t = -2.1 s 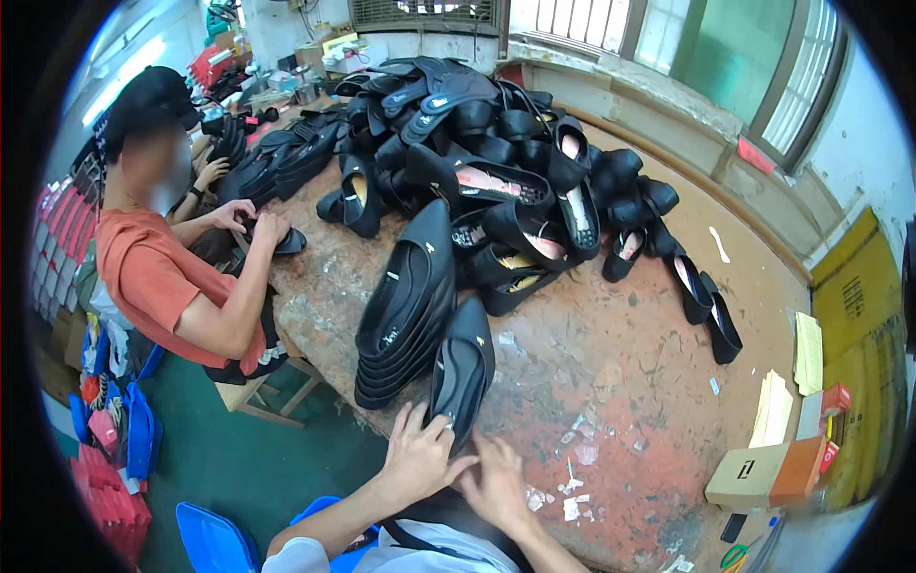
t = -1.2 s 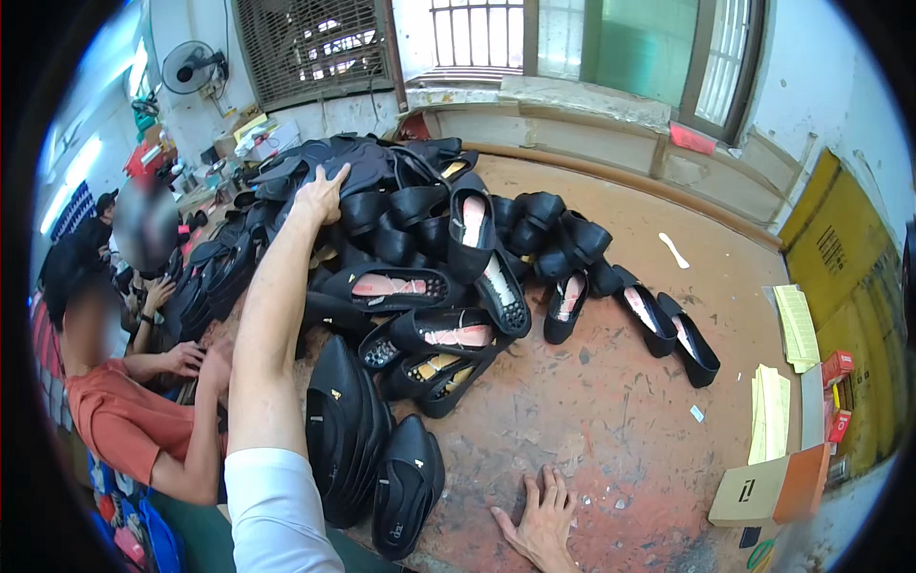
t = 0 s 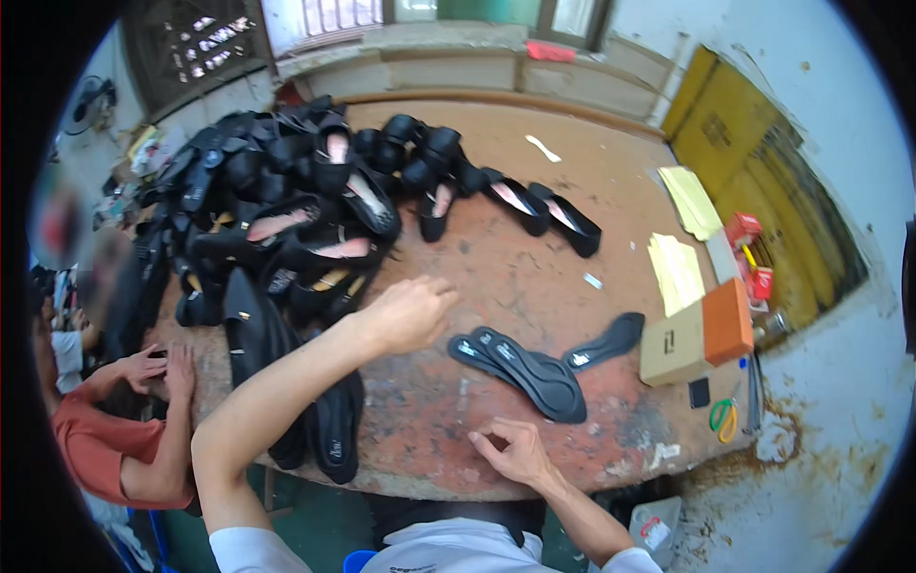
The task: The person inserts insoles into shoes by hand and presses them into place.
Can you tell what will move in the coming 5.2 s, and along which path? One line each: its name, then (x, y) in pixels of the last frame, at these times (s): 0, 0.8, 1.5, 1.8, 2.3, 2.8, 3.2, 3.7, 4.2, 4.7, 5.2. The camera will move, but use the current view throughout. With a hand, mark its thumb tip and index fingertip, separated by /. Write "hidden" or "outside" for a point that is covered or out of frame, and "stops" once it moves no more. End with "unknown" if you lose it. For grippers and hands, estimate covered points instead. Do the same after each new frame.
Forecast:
black pointed flat shoe: (329, 251) (335, 251) (403, 313) (486, 420) (480, 436) (476, 437) (482, 440) (499, 404) (505, 404) (508, 403) (307, 384)
black pointed flat shoe: hidden hidden (461, 300) (442, 326) stops
black insole with white logo: (532, 375) (493, 388) (599, 385) (588, 408) (481, 452) (478, 451) (489, 451) (501, 434) (507, 425) (406, 421) (303, 404)
left hand: (449, 325)/(458, 298) (354, 305)/(350, 297) (479, 344)/(471, 328) (456, 466)/(466, 454) (451, 482)/(419, 451) (456, 483)/(437, 459) (459, 486)/(439, 463) (523, 502)/(517, 488) (533, 494)/(529, 458) (531, 495)/(518, 465) (357, 459)/(342, 448)
right hand: (483, 433)/(486, 418) (502, 404)/(515, 386) (585, 375)/(601, 363) (583, 443)/(603, 420) (492, 471)/(485, 458) (480, 474)/(472, 460) (507, 462)/(529, 431) (494, 474)/(500, 435) (462, 466)/(504, 410) (458, 431)/(501, 398) (572, 340)/(598, 317)

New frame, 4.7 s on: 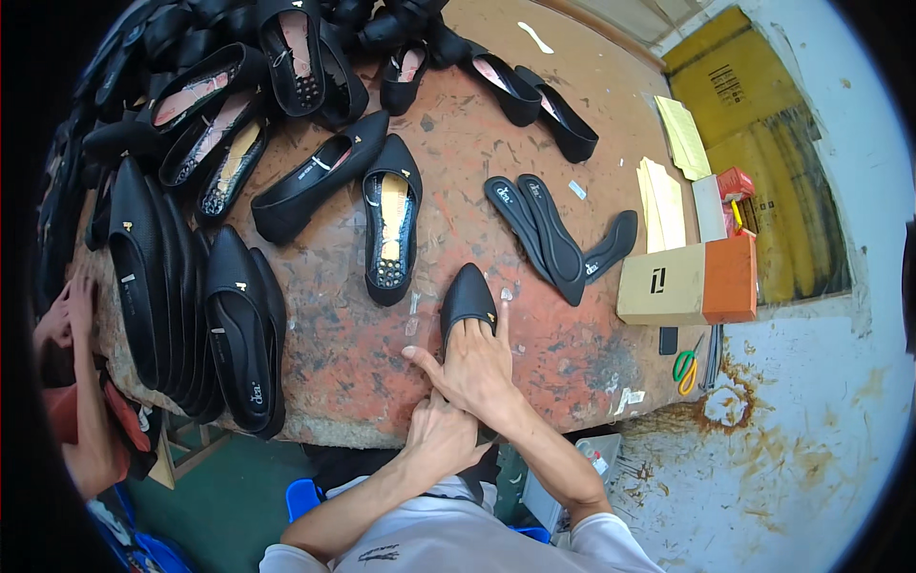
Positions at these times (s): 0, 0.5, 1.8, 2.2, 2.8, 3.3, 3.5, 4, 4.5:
black pointed flat shoe: (469, 329) (209, 315) (225, 317) stops
black pointed flat shoe: (391, 219) (391, 219) (451, 402) (435, 403) (436, 407) (449, 404) (471, 351) (478, 348) (477, 342)
black insole with white logo: (340, 357) (208, 343) (228, 345) stops
black insole with white logo: (554, 236) (549, 226) (460, 416) (420, 407) (429, 410) (439, 410) (465, 392) (475, 370) (375, 351)
left hand: (487, 440)/(473, 401) (282, 410)/(261, 398) (392, 432)/(354, 385) (396, 442)/(353, 397) (398, 439)/(371, 407) (416, 449)/(397, 421) (481, 462)/(475, 435) (491, 440)/(488, 403) (484, 450)/(482, 408)
right hand: (404, 364)/(457, 319) (545, 255)/(578, 234) (471, 443)/(471, 423) (417, 431)/(411, 418) (435, 428)/(451, 394) (455, 401)/(476, 370) (459, 406)/(472, 374) (412, 422)/(476, 357) (413, 380)/(473, 329)

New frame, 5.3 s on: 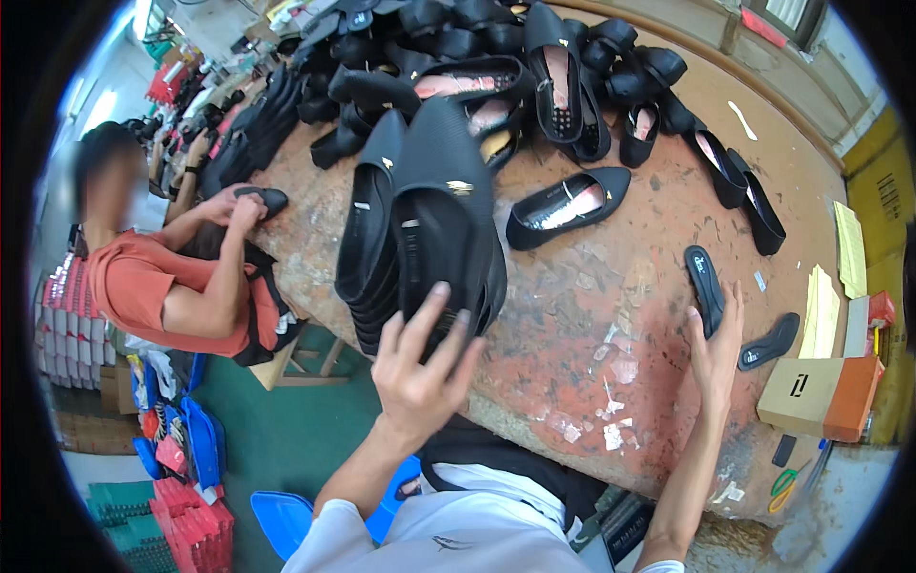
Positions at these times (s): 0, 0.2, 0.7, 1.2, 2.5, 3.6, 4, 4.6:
black pointed flat shoe: (441, 215) (432, 248) (440, 255) (440, 255) (440, 255) (440, 255) (440, 255) hidden
black pointed flat shoe: (567, 208) (567, 208) (583, 217) (614, 414) (599, 412) (642, 380) (640, 375) (443, 239)
black insole with white logo: (435, 251) (427, 278) (437, 279) (437, 279) (437, 279) (437, 279) (437, 279) hidden
black insole with white logo: (706, 294) (685, 307) (668, 409) (607, 432) (582, 422) hidden hidden (439, 269)
left hand: (474, 354)/(464, 336) (458, 358)/(449, 333) (566, 261)/(569, 254) (544, 440)/(531, 385) (548, 455)/(542, 428) (610, 470)/(606, 443) (608, 473)/(605, 438) (463, 340)/(440, 339)
right hand: (698, 315)/(724, 287) (680, 328)/(703, 312) (654, 425)/(680, 417) (604, 453)/(613, 439) (609, 415)/(635, 397) (585, 390)/(642, 371) (600, 360)/(648, 357) (431, 406)/(477, 345)

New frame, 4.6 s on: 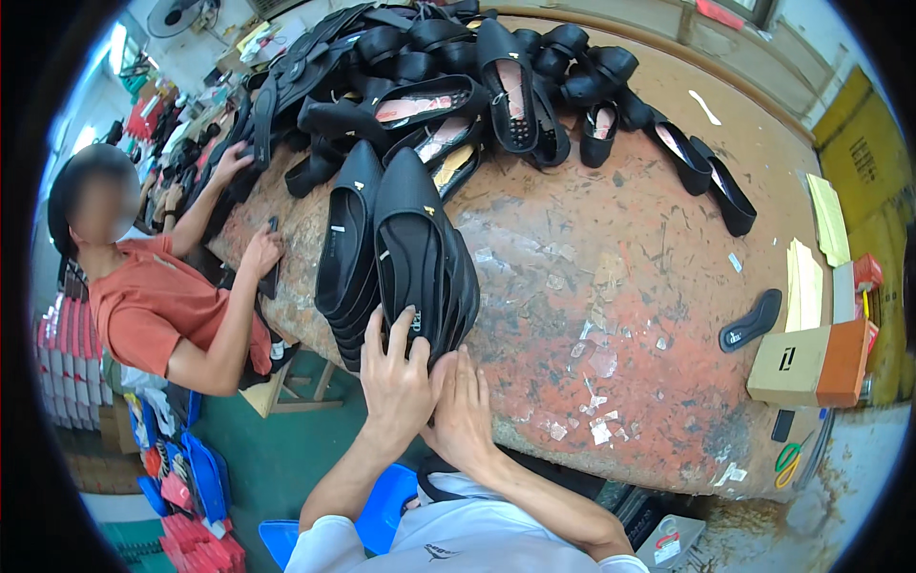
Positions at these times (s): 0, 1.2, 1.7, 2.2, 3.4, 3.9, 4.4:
black pointed flat shoe: (726, 188) (709, 276) (601, 411) (576, 409) (631, 366) stops
black insole with white logo: (751, 321) (746, 379) (589, 419) (559, 414) (622, 402) (624, 385) hidden
left hand: (440, 349)/(417, 350) (682, 316)/(676, 295) (526, 434)/(501, 382) (528, 440)/(511, 393) (595, 475)/(609, 449) (612, 464)/(610, 437) (614, 457)/(615, 422)
right hand: (419, 417)/(456, 354) (752, 376)/(754, 363) (591, 444)/(599, 426) (548, 430)/(549, 416) (602, 428)/(620, 395) (576, 405)/(631, 360) (586, 359)/(623, 346)

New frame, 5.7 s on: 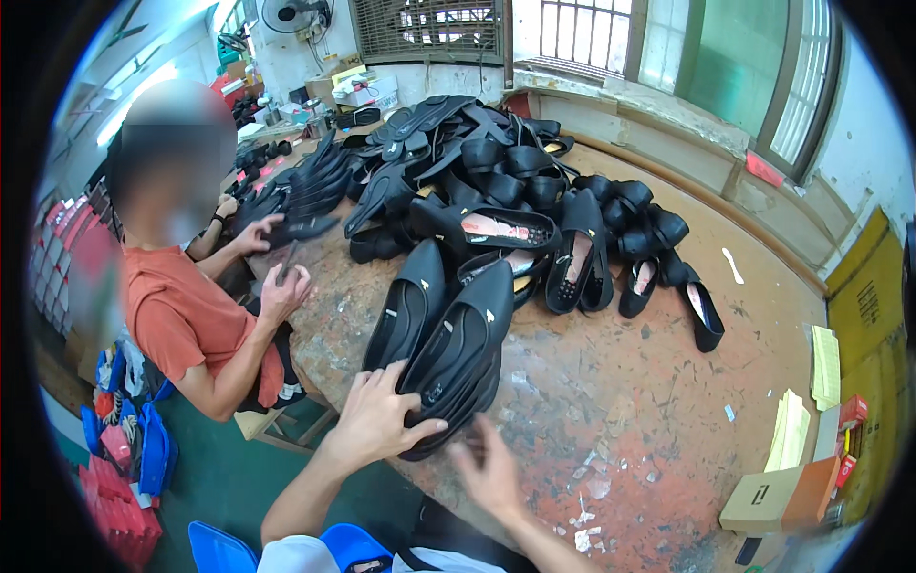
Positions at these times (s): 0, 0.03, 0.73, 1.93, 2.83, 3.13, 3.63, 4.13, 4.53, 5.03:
black pointed flat shoe: (574, 251) (574, 251) (574, 251) (574, 251) (574, 251) (574, 251) (574, 251) (577, 284) (553, 464) (584, 517)
bunch of black insoles: (422, 129) (422, 129) (422, 129) (633, 201) (665, 395) (664, 407) (663, 412) (667, 386) stops
black insole with white logo: hidden hidden hidden hidden (670, 433) (670, 477) (733, 503) (633, 467) (673, 522) (565, 533)
left hand: (438, 422)/(412, 398) (439, 421)/(413, 394) (440, 141)/(401, 106) (610, 208)/(644, 178) (614, 442)/(625, 410) (650, 467)/(657, 419) (646, 470)/(655, 441) (581, 360)/(575, 342) (499, 503)/(504, 495) (511, 539)/(507, 499)
right hand: (455, 444)/(488, 414) (481, 435)/(506, 412) (537, 399)/(576, 379) (607, 399)/(609, 390) (654, 461)/(677, 436) (661, 475)/(673, 454) (744, 500)/(726, 471) (629, 477)/(627, 461) (657, 528)/(678, 517) (563, 550)/(567, 534)

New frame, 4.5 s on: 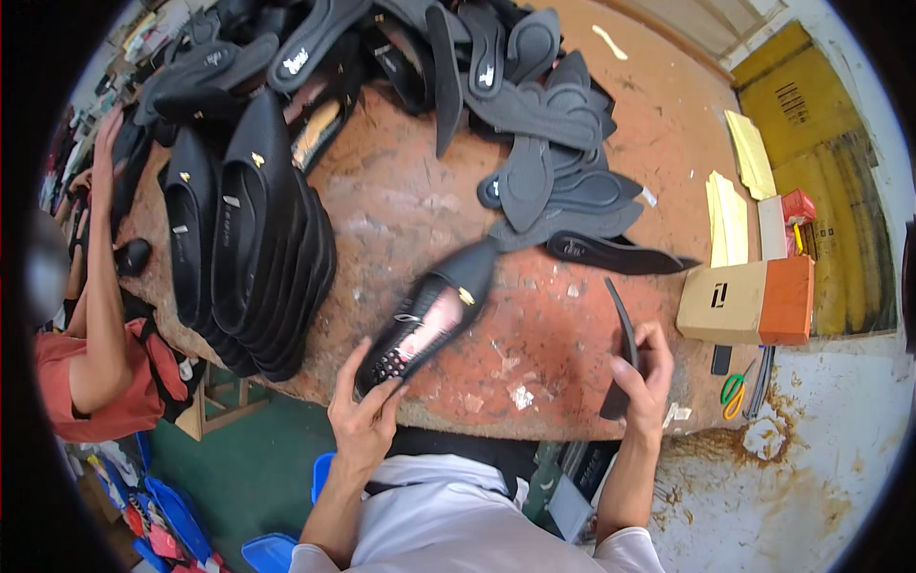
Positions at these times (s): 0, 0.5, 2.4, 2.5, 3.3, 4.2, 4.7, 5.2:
black pointed flat shoe: (429, 318) (498, 384) (536, 331) (536, 331) (136, 177) (159, 224) (145, 225) (147, 243)
black insole with white logo: (623, 351) (491, 396) (529, 356) (519, 354) (138, 228) hidden hidden hidden
black insole with white logo: (618, 255) (618, 255) (618, 255) (618, 255) (618, 255) (618, 255) (620, 257) (635, 281)
left hand: (400, 385)/(399, 374) (436, 423)/(405, 378) (528, 438)/(519, 414) (526, 438)/(517, 416) (210, 290)/(189, 279) (198, 313)/(181, 320) (159, 296)/(140, 273) (599, 292)/(597, 244)
right hand: (604, 365)/(627, 342) (499, 417)/(494, 398) (465, 375)/(531, 325) (468, 368)/(531, 325) (414, 367)/(419, 316) (262, 347)/(303, 300) (578, 270)/(592, 232) (596, 345)/(603, 331)

